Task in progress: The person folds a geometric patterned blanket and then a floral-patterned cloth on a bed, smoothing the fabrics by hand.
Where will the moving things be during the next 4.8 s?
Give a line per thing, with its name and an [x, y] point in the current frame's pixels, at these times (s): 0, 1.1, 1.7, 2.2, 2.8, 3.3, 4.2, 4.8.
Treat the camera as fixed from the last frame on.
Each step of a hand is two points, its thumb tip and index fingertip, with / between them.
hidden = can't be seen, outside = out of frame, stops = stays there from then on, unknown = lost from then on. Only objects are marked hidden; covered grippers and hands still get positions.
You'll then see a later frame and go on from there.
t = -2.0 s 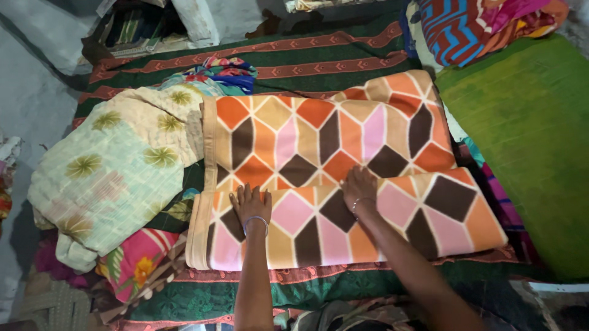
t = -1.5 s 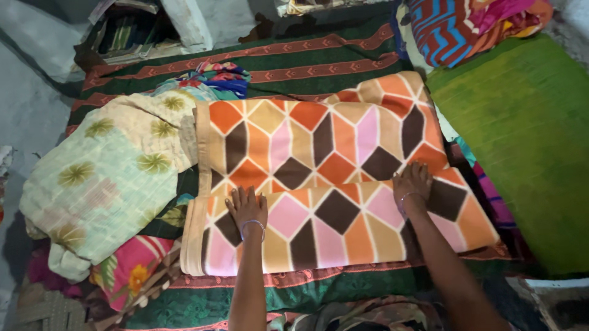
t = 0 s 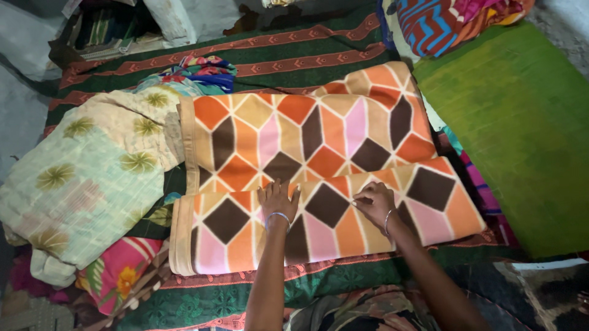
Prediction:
left hand: [298, 190]/[286, 180] [297, 191]/[285, 183] [289, 193]/[285, 184] [294, 198]/[294, 191] [252, 197]/[253, 194] [276, 235]/[270, 222] [321, 210]/[318, 197] [282, 199]/[298, 197]
right hand: [354, 204]/[355, 200] [381, 172]/[386, 164] [317, 199]/[320, 180] [309, 198]/[313, 183] [319, 196]/[324, 181] [363, 206]/[365, 199] [323, 244]/[317, 219] [326, 212]/[330, 210]

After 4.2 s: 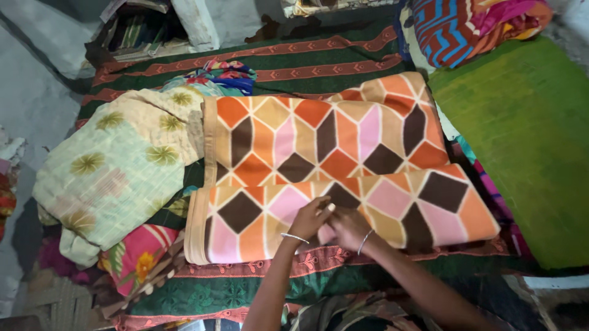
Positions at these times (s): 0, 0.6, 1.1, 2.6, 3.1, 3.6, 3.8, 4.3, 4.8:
orange and pink geometric patterned blanket: [331, 173] [331, 162] [333, 161] [321, 111] [319, 141] [325, 125] [312, 41] [321, 50] [322, 126]
left hand: [330, 209]/[327, 197] [293, 196]/[308, 195] [266, 202]/[272, 197] [255, 166]/[246, 158] [265, 207]/[258, 202] [257, 149]/[254, 148] outside [228, 99]/[218, 91] [266, 186]/[260, 184]
right hand: [330, 242]/[325, 217] [334, 211]/[339, 209] [389, 200]/[380, 194] [377, 146]/[375, 147] [375, 189]/[373, 188] [365, 138]/[370, 123] [390, 31]/[386, 25] [386, 82]/[387, 82] [369, 174]/[369, 172]

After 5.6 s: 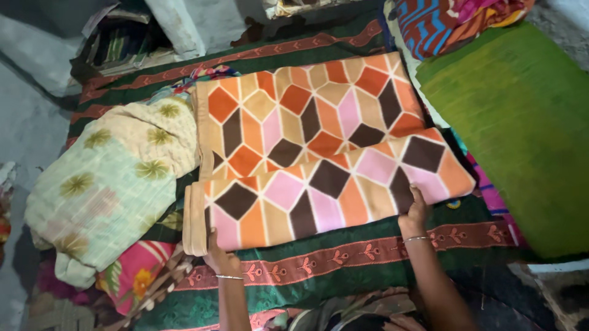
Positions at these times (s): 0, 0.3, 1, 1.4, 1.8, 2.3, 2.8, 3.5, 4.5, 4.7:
orange and pink geometric patterned blanket: [318, 154] [324, 171] [309, 144] [306, 120] [304, 123] [304, 123] [301, 125] [315, 179] [321, 182] [321, 182]
left hand: [215, 228]/[207, 227] [213, 255]/[195, 252] [174, 198]/[166, 210] [264, 147]/[251, 135] [301, 155]/[293, 141] [255, 161]/[243, 149] [234, 182]/[206, 202] [211, 238]/[182, 259] [271, 192]/[259, 178] [241, 190]/[228, 182]
right hand: [415, 184]/[413, 182] [428, 204]/[434, 199] [430, 151]/[432, 156] [351, 127]/[365, 113] [307, 148]/[314, 130] [364, 133]/[380, 116] [380, 150]/[408, 150] [415, 196]/[432, 191] [308, 181]/[325, 161] [310, 179]/[327, 160]

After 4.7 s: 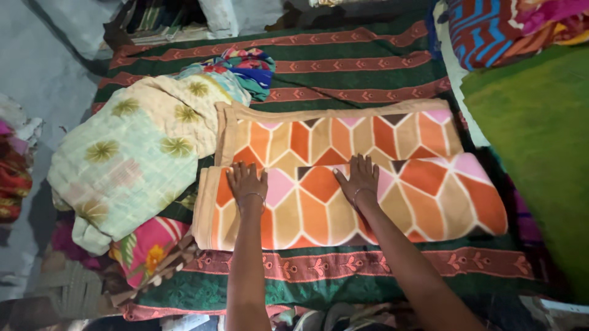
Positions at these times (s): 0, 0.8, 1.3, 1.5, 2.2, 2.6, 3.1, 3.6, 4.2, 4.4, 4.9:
left hand: [265, 172]/[252, 163] [260, 149]/[251, 138] [323, 165]/[319, 153] [321, 163]/[317, 156] [321, 161]/[319, 156] [319, 158]/[317, 156] [315, 160]/[313, 157] stops
right hand: [336, 171]/[355, 155] [338, 168]/[357, 153] [333, 163]/[337, 149] [347, 151]/[352, 132] [343, 139]/[351, 121] [335, 130]/[345, 112] [414, 128]/[441, 115] [439, 126]/[453, 121] [419, 130]/[441, 109] [406, 136]/[430, 119] [371, 148]/[383, 141]

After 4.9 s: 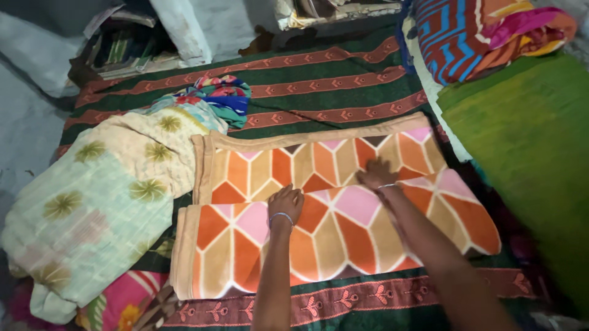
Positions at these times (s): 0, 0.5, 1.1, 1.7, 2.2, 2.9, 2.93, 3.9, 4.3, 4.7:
left hand: [299, 193]/[298, 191] [297, 193]/[295, 190] [244, 203]/[233, 206] [226, 210]/[215, 210] [269, 224]/[270, 215] [294, 245]/[293, 242] [294, 244]/[293, 242] [267, 219]/[268, 218] [265, 217]/[267, 218] [263, 216]/[265, 218]
right hand: [356, 173]/[367, 163] [312, 198]/[315, 192] [364, 187]/[369, 186] [300, 222]/[306, 200] [335, 212]/[344, 191] [336, 213]/[344, 192] [336, 213]/[344, 192] [346, 194]/[346, 193] [350, 192]/[352, 193] [410, 155]/[402, 155]

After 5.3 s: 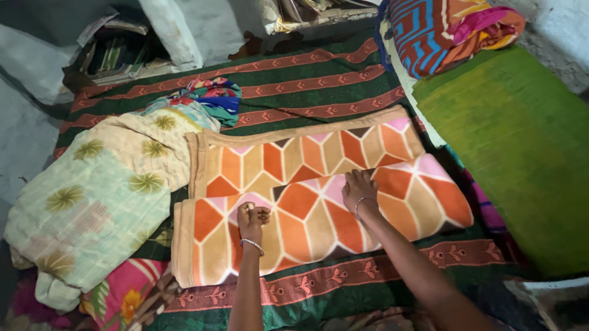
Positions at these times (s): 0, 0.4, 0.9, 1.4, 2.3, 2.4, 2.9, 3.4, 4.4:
left hand: [251, 203]/[255, 205] [250, 203]/[256, 207] [254, 177]/[241, 165] [282, 182]/[276, 174] [280, 183]/[278, 176] [281, 183]/[278, 176] [280, 181]/[278, 175] [281, 181]/[278, 176] [301, 192]/[300, 182]
right hand: [346, 186]/[347, 178] [346, 186]/[348, 176] [345, 183]/[346, 173] [333, 168]/[338, 156] [401, 130]/[409, 121] [410, 126]/[419, 119] [411, 128]/[413, 128] [421, 126]/[420, 124] [306, 187]/[305, 186]

